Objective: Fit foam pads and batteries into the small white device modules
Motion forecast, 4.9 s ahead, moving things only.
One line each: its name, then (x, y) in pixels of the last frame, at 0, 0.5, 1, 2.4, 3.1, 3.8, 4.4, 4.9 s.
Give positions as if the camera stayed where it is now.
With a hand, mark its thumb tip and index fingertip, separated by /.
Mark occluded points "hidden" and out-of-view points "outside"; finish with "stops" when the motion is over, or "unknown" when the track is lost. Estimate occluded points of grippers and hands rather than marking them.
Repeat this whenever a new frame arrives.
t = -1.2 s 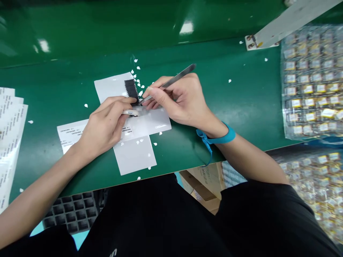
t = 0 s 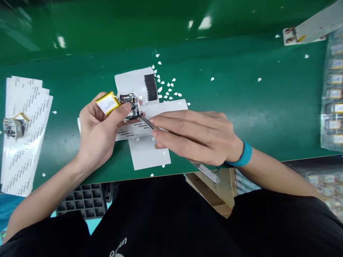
metal tweezers: (180, 148) (180, 148) (175, 150) (249, 73) (232, 100) (231, 116) (228, 132) (201, 159)
white device module with yellow battery: (129, 105) (133, 108) (133, 109) (143, 123) (151, 131) (152, 132) (150, 128) (137, 116)
thin black foam pad: (134, 117) (135, 119) (135, 120) (154, 102) (148, 123) (146, 121) (148, 118) (141, 126)
left hand: (138, 105)/(122, 109) (139, 108)/(125, 113) (140, 108)/(119, 118) (149, 130)/(139, 129) (156, 142)/(153, 132) (158, 142)/(155, 131) (161, 139)/(153, 127) (140, 117)/(129, 122)
right hand: (158, 138)/(154, 137) (159, 141)/(151, 138) (156, 145)/(149, 142) (166, 117)/(165, 106) (190, 102)/(179, 132) (188, 120)/(170, 129) (182, 129)/(169, 127) (161, 147)/(162, 143)

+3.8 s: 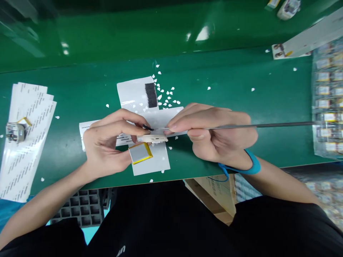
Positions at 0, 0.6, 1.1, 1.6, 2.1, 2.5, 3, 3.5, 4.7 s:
metal tweezers: (225, 127) (223, 141) (199, 166) (196, 171) (201, 158) (212, 150) (211, 148) (207, 148) (201, 151)
white device module with yellow battery: hidden hidden (138, 124) (140, 130) (141, 128) (141, 124) (141, 127) (141, 131) (137, 134)
thin black foam pad: (147, 128) (149, 125) (141, 133) (142, 138) (145, 135) (144, 133) (142, 135) (142, 140) (143, 141)
left hand: (157, 148)/(155, 138) (161, 146)/(153, 134) (141, 123)/(129, 128) (148, 129)/(136, 136) (150, 129)/(138, 129) (146, 124)/(138, 126) (150, 124)/(135, 128) (151, 129)/(135, 133) (149, 129)/(138, 132)
right hand: (186, 130)/(169, 136) (181, 137)/(169, 134) (161, 153)/(161, 150) (158, 157)/(158, 155) (161, 153)/(156, 154) (163, 148)/(158, 147) (169, 146)/(160, 143) (169, 143)/(160, 144) (169, 151)/(151, 151)

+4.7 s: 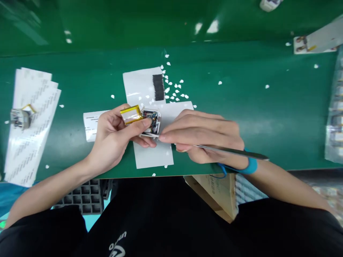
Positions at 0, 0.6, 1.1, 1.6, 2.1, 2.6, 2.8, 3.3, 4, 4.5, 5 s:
metal tweezers: (212, 147) (200, 154) (193, 158) (186, 150) (214, 123) (192, 118) (191, 118) (176, 118) (181, 113) (181, 116) (169, 105)
white device module with yellow battery: (151, 123) (37, 43) stops
white device module with yellow battery: (20, 119) (20, 119) (16, 109) (94, 61) (107, 65) (159, 121) (157, 119) (146, 119) (156, 120) (152, 132) (143, 124)
left hand: (156, 123)/(145, 125) (22, 88)/(15, 86) (46, 115)/(18, 97) (116, 90)/(106, 46) (123, 63)/(117, 46) (174, 117)/(161, 114) (161, 115)/(167, 106) (150, 114)/(160, 112) (166, 108)/(166, 111) (169, 122)/(164, 118) (157, 122)/(150, 107)

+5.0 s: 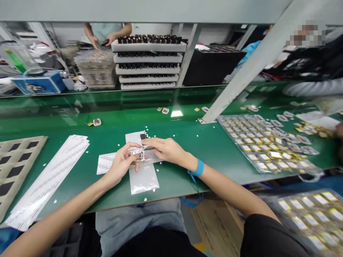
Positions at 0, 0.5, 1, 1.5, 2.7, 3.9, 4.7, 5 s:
metal tweezers: (152, 148) (150, 157) (151, 156) (158, 147) (155, 143) (156, 142) (164, 135) (160, 135)
white device module with yellow battery: (137, 153) (138, 157) (141, 163) (138, 156) (134, 154) (142, 157) (141, 157) (138, 152)
left hand: (144, 153)/(141, 148) (148, 157)/(139, 152) (147, 159)/(137, 161) (143, 153)/(144, 149) (138, 151)/(139, 150) (143, 166)/(150, 150) (140, 158)/(146, 150) (139, 151)/(142, 150)
right hand: (152, 145)/(141, 142) (151, 152)/(142, 153) (146, 157)/(140, 159) (153, 146)/(151, 156) (146, 138)/(148, 150) (150, 140)/(150, 146) (158, 135)/(153, 143) (153, 134)/(153, 144)

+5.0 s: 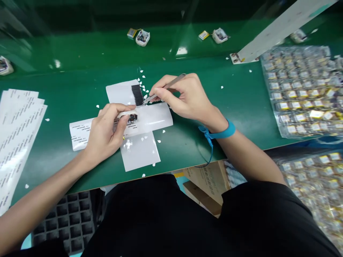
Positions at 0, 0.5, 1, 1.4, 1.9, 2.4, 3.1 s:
metal tweezers: (165, 88) (164, 86) (190, 71) (172, 130) (161, 138) (164, 137) (166, 140)
white device module with yellow battery: (129, 118) (134, 119) (106, 135) (110, 107) (113, 114) (122, 124) (128, 133)
thin black foam pad: (140, 105) (140, 105) (137, 94) (122, 118) (119, 124) (121, 133) (125, 142)
left hand: (129, 116)/(134, 113) (133, 118)/(136, 118) (116, 123)/(128, 128) (113, 104)/(111, 107) (116, 117)/(105, 120) (125, 125)/(114, 127) (127, 135)/(120, 136)
right hand: (151, 87)/(151, 104) (148, 91)/(153, 103) (175, 70)/(164, 84) (151, 131)/(147, 132) (144, 143)/(141, 135) (146, 144)/(141, 140) (149, 147)/(144, 149)

